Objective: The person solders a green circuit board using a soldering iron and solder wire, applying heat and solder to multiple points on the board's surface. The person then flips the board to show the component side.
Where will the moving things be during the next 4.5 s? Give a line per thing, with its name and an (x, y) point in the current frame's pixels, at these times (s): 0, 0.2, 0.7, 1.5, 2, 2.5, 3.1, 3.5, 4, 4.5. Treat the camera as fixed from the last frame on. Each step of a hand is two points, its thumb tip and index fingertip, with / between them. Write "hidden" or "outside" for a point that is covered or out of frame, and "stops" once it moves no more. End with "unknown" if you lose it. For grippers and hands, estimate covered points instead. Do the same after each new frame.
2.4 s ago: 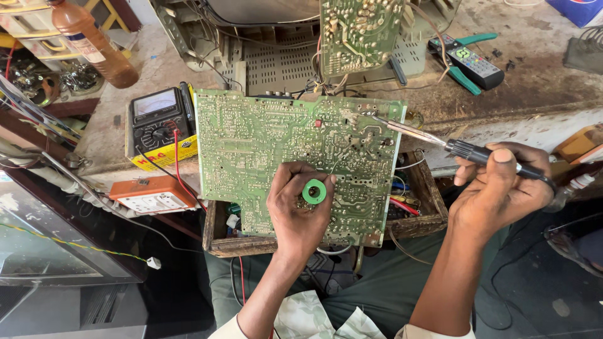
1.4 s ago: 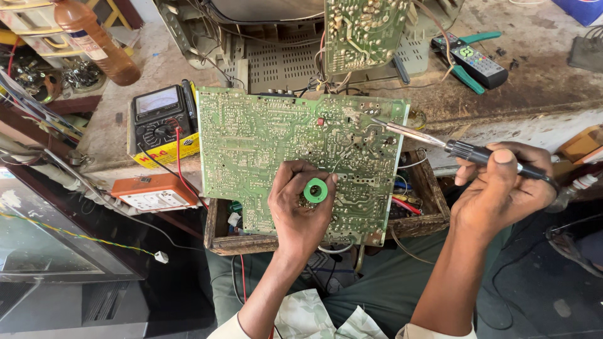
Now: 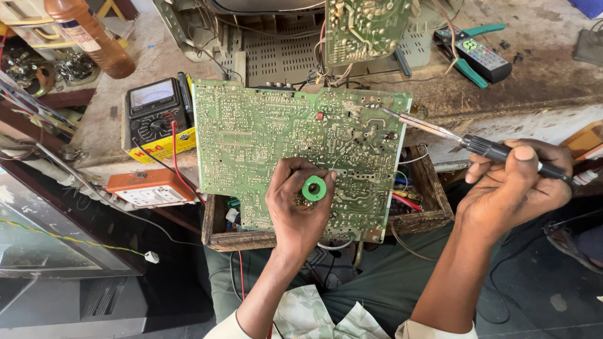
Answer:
black-handled soldering iron: (479, 145) (474, 147) (454, 144) stops
green solder wire spool: (314, 189) (314, 189) (322, 168) (329, 155) (331, 154) (331, 152) (330, 151) (325, 154) (306, 177) (306, 182)
left hand: (333, 175)/(323, 174) (333, 175)/(323, 174) (338, 152)/(329, 152) (343, 144)/(334, 141) (344, 143)/(334, 141) (345, 142)/(336, 139) (346, 139)/(335, 139) (342, 142)/(331, 140) (324, 162)/(316, 161) (325, 167)/(315, 166)
right hand: (522, 149)/(510, 154) (516, 149)/(504, 155) (498, 144)/(489, 150) (489, 140)/(481, 146) (489, 141)/(479, 147) (491, 140)/(482, 147) (490, 140)/(479, 147) (493, 140)/(482, 148) stops

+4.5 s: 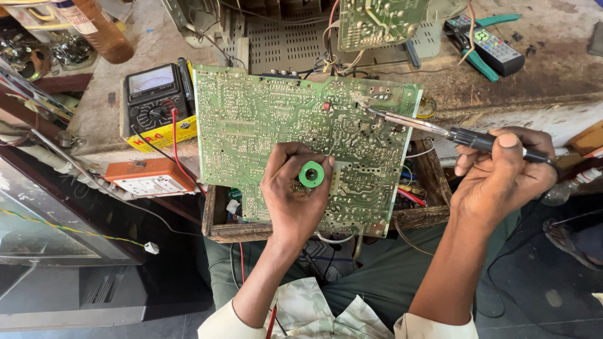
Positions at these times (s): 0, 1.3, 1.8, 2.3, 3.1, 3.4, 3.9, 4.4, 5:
large green and brown circuit board: (303, 147) (303, 147) (303, 147) (303, 147) (303, 147) (303, 147) (316, 162) (319, 190) (355, 229)
black-handled soldering iron: (463, 137) hidden hidden hidden outside outside hidden hidden outside
green solder wire spool: (311, 175) (91, 207) (132, 134) (213, 127) (211, 132) stops
left hand: (330, 160)/(321, 158) (107, 187)/(101, 193) (138, 128)/(131, 124) (218, 134)/(212, 108) (222, 120)/(214, 102) (221, 128)/(213, 117) (202, 140)/(204, 122) (173, 188)/(169, 157) (223, 287)/(214, 227)

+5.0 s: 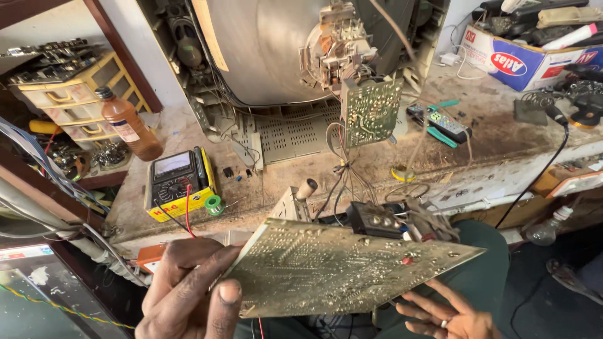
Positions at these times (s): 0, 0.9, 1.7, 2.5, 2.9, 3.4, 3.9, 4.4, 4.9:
large green and brown circuit board: (339, 264) (327, 238) (328, 223) (326, 217) stops
left hand: (236, 279)/(229, 245) (136, 311)/(200, 248) (244, 240)/(231, 223) (248, 240)/(237, 224) stops
right hand: (490, 303)/(429, 277) (454, 198)/(430, 188) (416, 189)/(400, 157) (426, 188)/(398, 164) stops

